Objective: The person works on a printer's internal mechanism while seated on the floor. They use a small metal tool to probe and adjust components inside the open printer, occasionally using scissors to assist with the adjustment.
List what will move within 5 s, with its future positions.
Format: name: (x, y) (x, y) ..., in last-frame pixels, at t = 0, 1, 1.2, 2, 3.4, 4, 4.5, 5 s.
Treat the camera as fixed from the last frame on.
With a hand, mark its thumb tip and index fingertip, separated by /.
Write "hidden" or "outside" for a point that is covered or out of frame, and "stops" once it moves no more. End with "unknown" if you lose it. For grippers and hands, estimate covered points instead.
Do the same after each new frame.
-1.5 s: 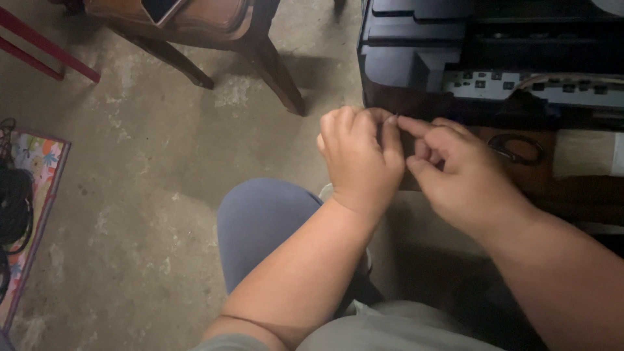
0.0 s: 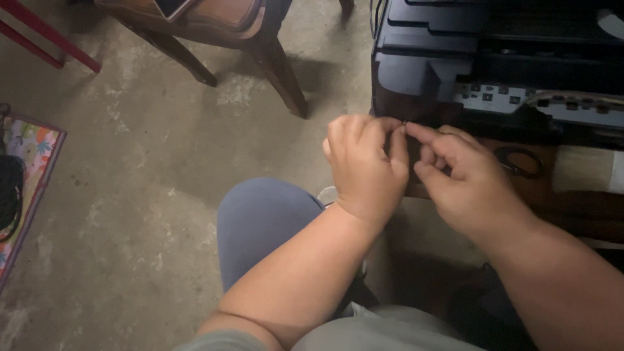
left hand: (402, 131)/(399, 128) (402, 130)/(399, 128) (402, 129)/(396, 128) (402, 132)/(401, 129) (402, 129)/(396, 130) (401, 130)/(397, 130) (407, 130)/(401, 128) (378, 123)/(373, 125)
right hand: (417, 166)/(408, 130) (415, 166)/(405, 127) (419, 168)/(408, 131) (418, 168)/(409, 131) (425, 167)/(410, 134) (428, 168)/(410, 131) (435, 166)/(419, 135) (449, 166)/(445, 154)

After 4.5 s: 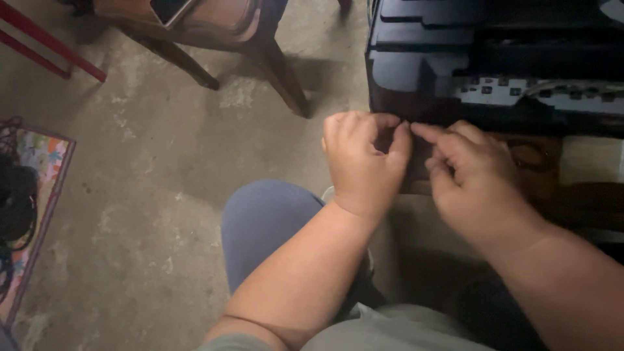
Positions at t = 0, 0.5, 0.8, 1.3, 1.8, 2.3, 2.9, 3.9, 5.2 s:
black-handled scissors: (517, 154) (517, 154) (517, 154) (453, 169) (429, 178) (468, 159) (434, 139) (435, 138) (512, 152)
left hand: (403, 127)/(397, 125) (375, 121)/(370, 122) (362, 108)/(363, 105) (366, 99)/(365, 97) (367, 97)/(369, 95) (370, 98)/(371, 95) (371, 100)/(371, 96) (375, 101)/(376, 98) (408, 124)/(419, 121)
right hand: (433, 162)/(416, 131) (447, 162)/(442, 149) (538, 148)/(546, 145) (479, 189)/(456, 121) (456, 188)/(443, 167) (464, 149)/(475, 138) (437, 137)/(440, 130) (435, 139)/(437, 135) (481, 148)/(503, 146)

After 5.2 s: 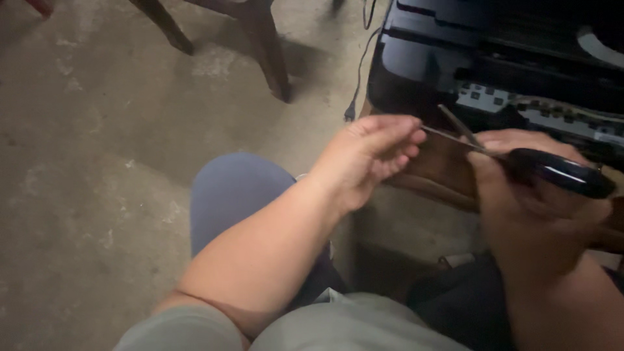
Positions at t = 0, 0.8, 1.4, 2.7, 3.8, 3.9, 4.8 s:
black-handled scissors: (507, 158) (438, 159) (509, 157) stops
small thin metal pin tool: hidden hidden (422, 146) (401, 127) (407, 119) stops
left hand: (406, 123)/(414, 123) (372, 104)/(372, 105) (406, 146)/(409, 142) (394, 134)/(393, 126) (403, 125)/(400, 123) (402, 126)/(400, 123) (400, 122)/(393, 122)
right hand: (476, 152)/(499, 152) (454, 159)/(445, 150) (437, 163)/(446, 151) (431, 160)/(432, 145) (429, 165)/(430, 153) stops

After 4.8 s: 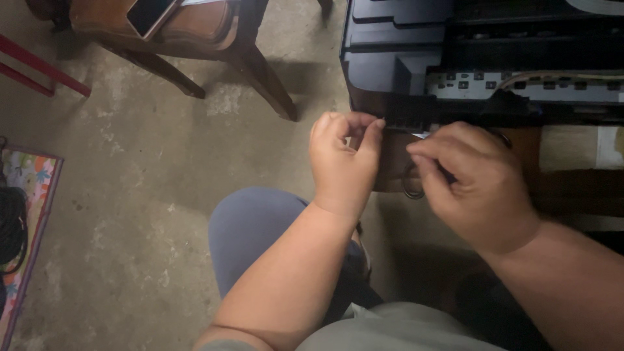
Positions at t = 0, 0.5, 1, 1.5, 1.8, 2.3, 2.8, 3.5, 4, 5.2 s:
right hand: (417, 162)/(414, 151) (407, 155)/(399, 131) (410, 156)/(392, 128) (408, 156)/(394, 126) (411, 158)/(394, 126) (408, 157)/(392, 128) (407, 156)/(391, 127) (399, 160)/(390, 125) (401, 160)/(390, 127) (397, 163)/(387, 129)

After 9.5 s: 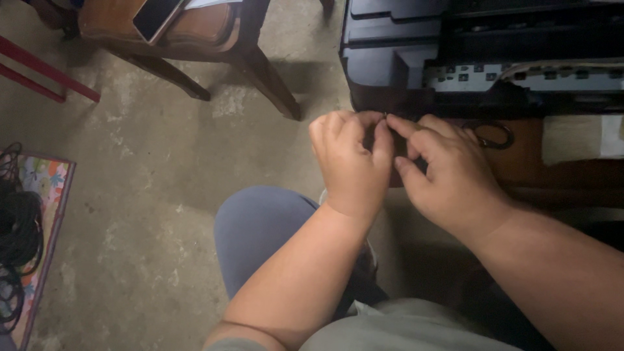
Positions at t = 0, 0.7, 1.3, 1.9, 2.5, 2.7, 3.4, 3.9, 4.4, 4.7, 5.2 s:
right hand: (399, 163)/(390, 120) (401, 159)/(394, 127) (398, 161)/(389, 120) (405, 165)/(387, 123) (401, 167)/(385, 122) (400, 168)/(385, 122) (403, 170)/(390, 122) (403, 171)/(391, 123) (411, 169)/(389, 122) stops

